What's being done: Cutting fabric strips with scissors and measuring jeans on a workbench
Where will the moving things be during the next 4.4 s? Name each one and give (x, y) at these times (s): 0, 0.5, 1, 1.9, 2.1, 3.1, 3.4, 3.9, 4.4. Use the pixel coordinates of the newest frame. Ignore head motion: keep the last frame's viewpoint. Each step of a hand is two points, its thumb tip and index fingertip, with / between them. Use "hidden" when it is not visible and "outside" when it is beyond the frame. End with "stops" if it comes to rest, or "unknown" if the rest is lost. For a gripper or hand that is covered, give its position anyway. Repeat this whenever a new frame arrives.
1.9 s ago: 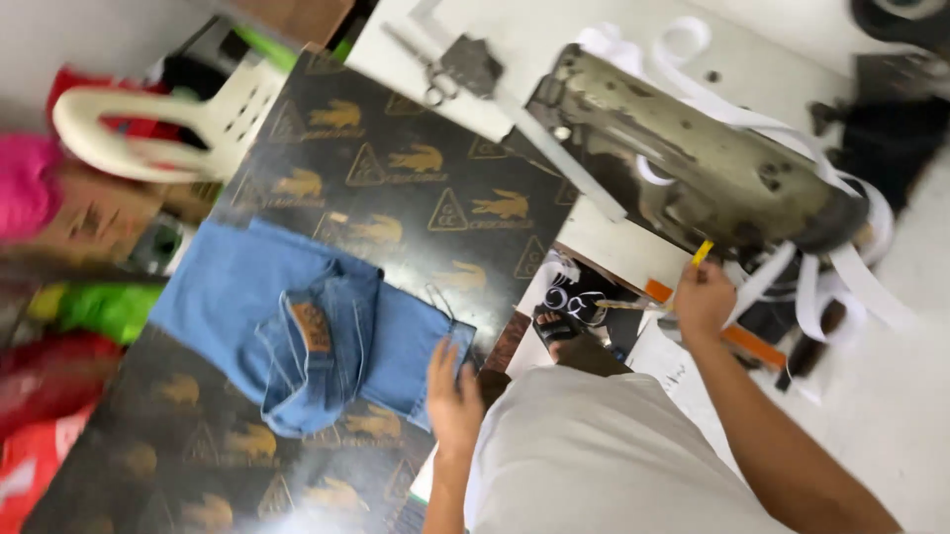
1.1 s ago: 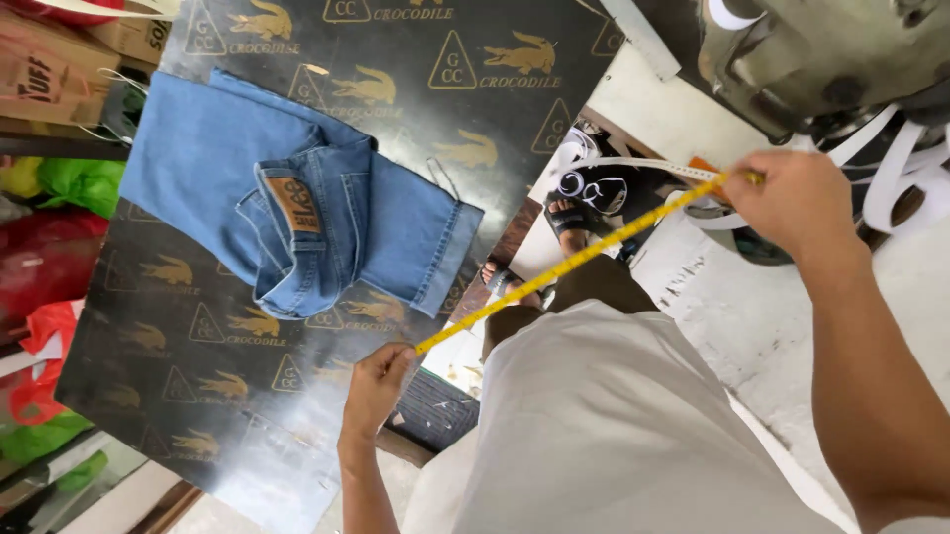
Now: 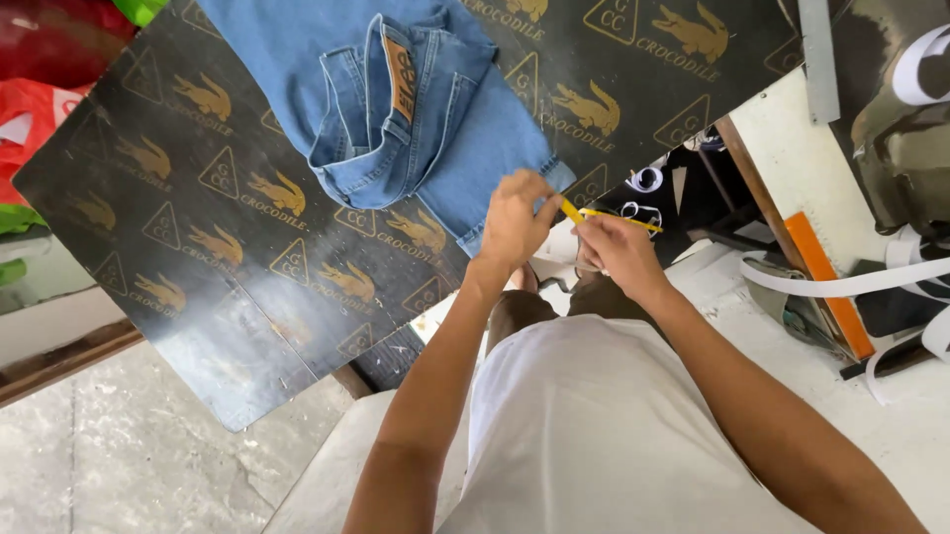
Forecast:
blue jeans: (393, 104) (393, 104) (393, 104) (393, 104) (393, 104) (397, 83) (371, 81) (221, 185) (291, 162)
yellow measuring tape: (573, 212) (560, 194) (553, 196) (622, 200) (558, 253) (802, 246) stops
left hand: (559, 199)/(552, 196) (546, 169)/(543, 158) (544, 167)/(546, 164) (566, 181)/(574, 152) (545, 229)/(545, 234) (416, 168)/(341, 123) (340, 149)/(322, 136) (118, 363)/(98, 368) (590, 120)/(602, 95)
right hand: (577, 221)/(575, 241) (573, 200)/(568, 209) (570, 198)/(564, 205) (566, 210)/(561, 209) (643, 245)/(629, 234) (816, 201)/(830, 185) (524, 235)/(495, 189) (651, 161)/(640, 145) (618, 170)/(652, 130)

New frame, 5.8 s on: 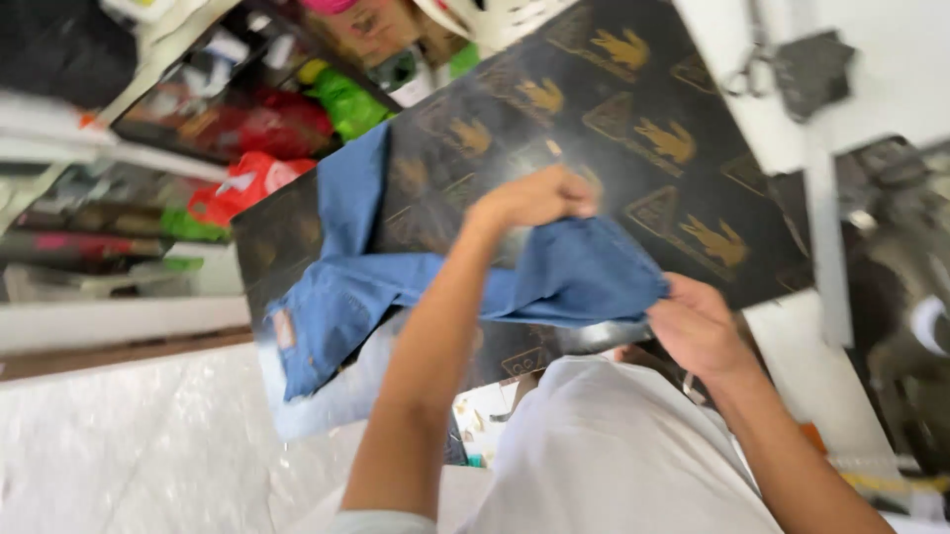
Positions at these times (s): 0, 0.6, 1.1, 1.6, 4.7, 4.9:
blue jeans: (408, 279) (361, 281) (325, 284) (412, 288) (343, 329) (439, 286)
left hand: (587, 209)/(590, 214) (345, 272)/(334, 261) (316, 374)/(310, 370) (312, 406)/(321, 392) (149, 423)/(119, 443) (264, 411)/(263, 407)

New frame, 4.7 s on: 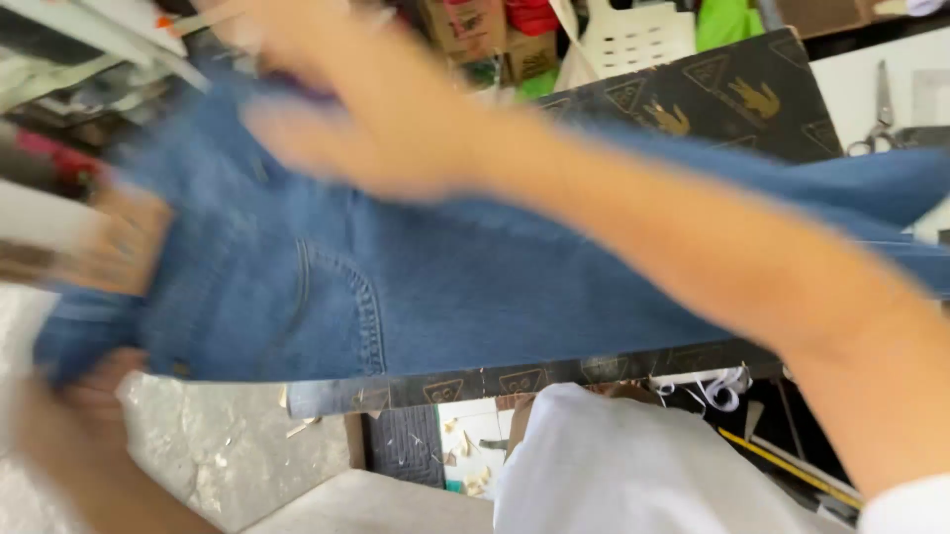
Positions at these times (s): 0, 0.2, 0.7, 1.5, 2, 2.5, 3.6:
blue jeans: (475, 282) (535, 272) (523, 273) (503, 254) (476, 268) (477, 261) (516, 258)
left hand: (191, 348)/(146, 364) (294, 371)/(290, 366) (320, 336)/(292, 333) (376, 276)/(359, 281) (329, 293)/(283, 302) (323, 297)/(285, 311) (436, 340)/(426, 338)
right hand: (348, 193)/(302, 99) (554, 285)/(556, 244) (692, 290)/(705, 256) (747, 210)/(762, 200) (759, 246)/(763, 249) (800, 171)/(800, 174) (835, 208)/(822, 213)

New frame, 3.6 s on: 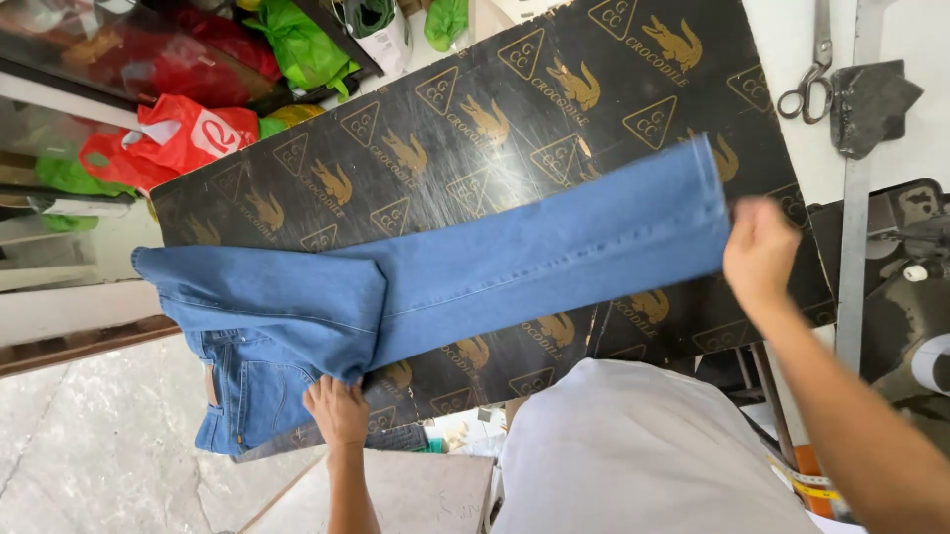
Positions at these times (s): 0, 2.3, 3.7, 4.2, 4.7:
blue jeans: (416, 294) (424, 292) (475, 299) (512, 278) (405, 271)
left hand: (355, 381)/(345, 380) (208, 347)/(233, 341) (257, 382)/(233, 387) (242, 386)/(228, 397) (167, 384)/(166, 385)
right hand: (745, 208)/(734, 212) (596, 292)/(605, 265) (627, 305)/(654, 270) unknown

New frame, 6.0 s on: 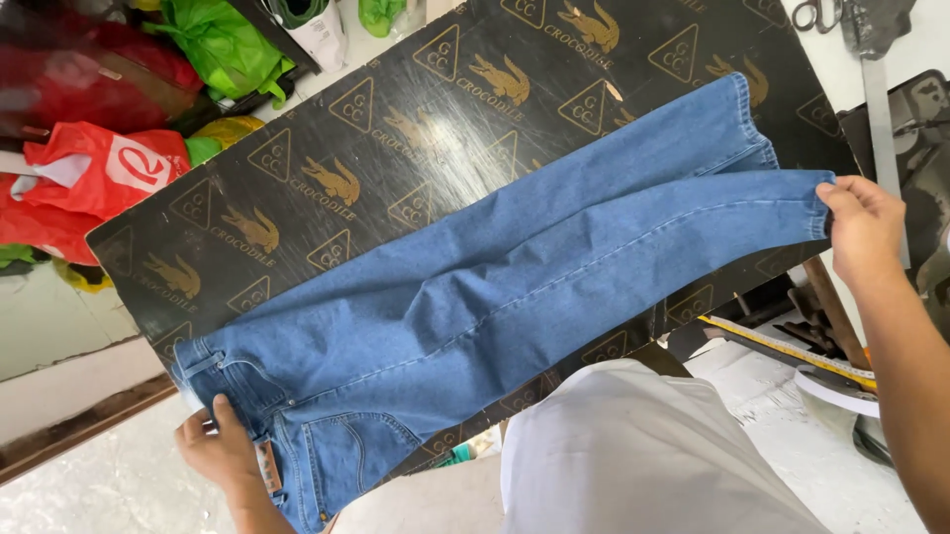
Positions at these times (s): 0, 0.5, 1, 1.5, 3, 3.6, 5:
blue jeans: (497, 297) (485, 316) (471, 271) (513, 249) (500, 258) (517, 256) (527, 277)
right hand: (823, 187)/(822, 192) (920, 99)/(907, 92) (759, 173)/(762, 168) (786, 194)/(787, 184) (788, 188)/(792, 193) (773, 171)/(789, 175) (777, 103)/(785, 107)

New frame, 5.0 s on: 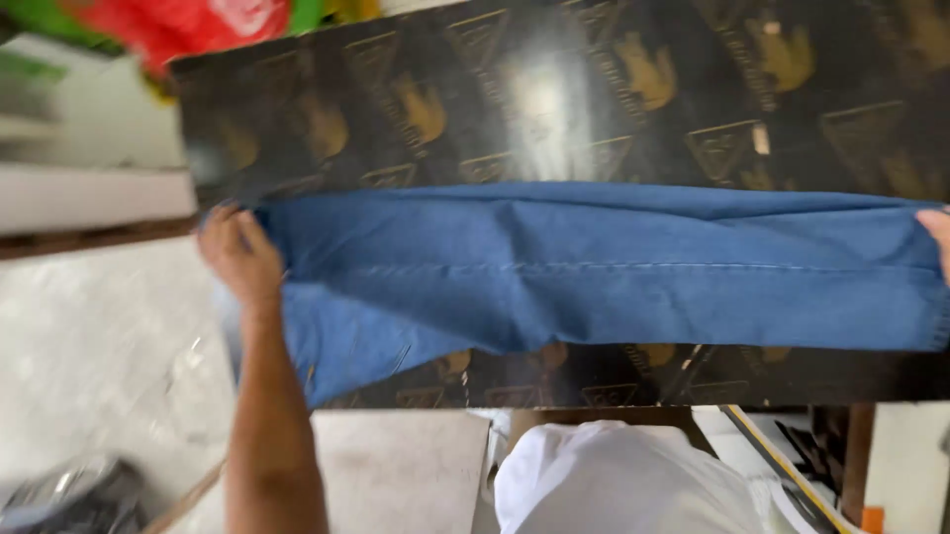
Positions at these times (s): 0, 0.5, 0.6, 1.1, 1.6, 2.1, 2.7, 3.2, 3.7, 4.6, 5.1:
blue jeans: (564, 270) (559, 256) (548, 258) (513, 262) (504, 246) (544, 240) (550, 247) (531, 240) stops
yellow measuring tape: (779, 467) (779, 467) (779, 467) (779, 467) (779, 467) (779, 467) (779, 467) (779, 467) (779, 467) (573, 310) (544, 336)
left hand: (246, 221)/(252, 221) (234, 172)/(238, 191) (253, 172)/(243, 173) (238, 252)/(212, 285) (546, 300)/(533, 266) (596, 322)/(625, 292) (853, 223)/(852, 201) (628, 287)/(627, 244) (632, 418)/(645, 389) (605, 218)/(610, 223) (688, 347)/(684, 333)
right hand: (932, 208)/(938, 217) outside outside (870, 255)/(896, 275) (816, 330)/(847, 314) (809, 338)/(826, 327) (797, 341)/(810, 335) (805, 291)/(846, 256) outside outside outside

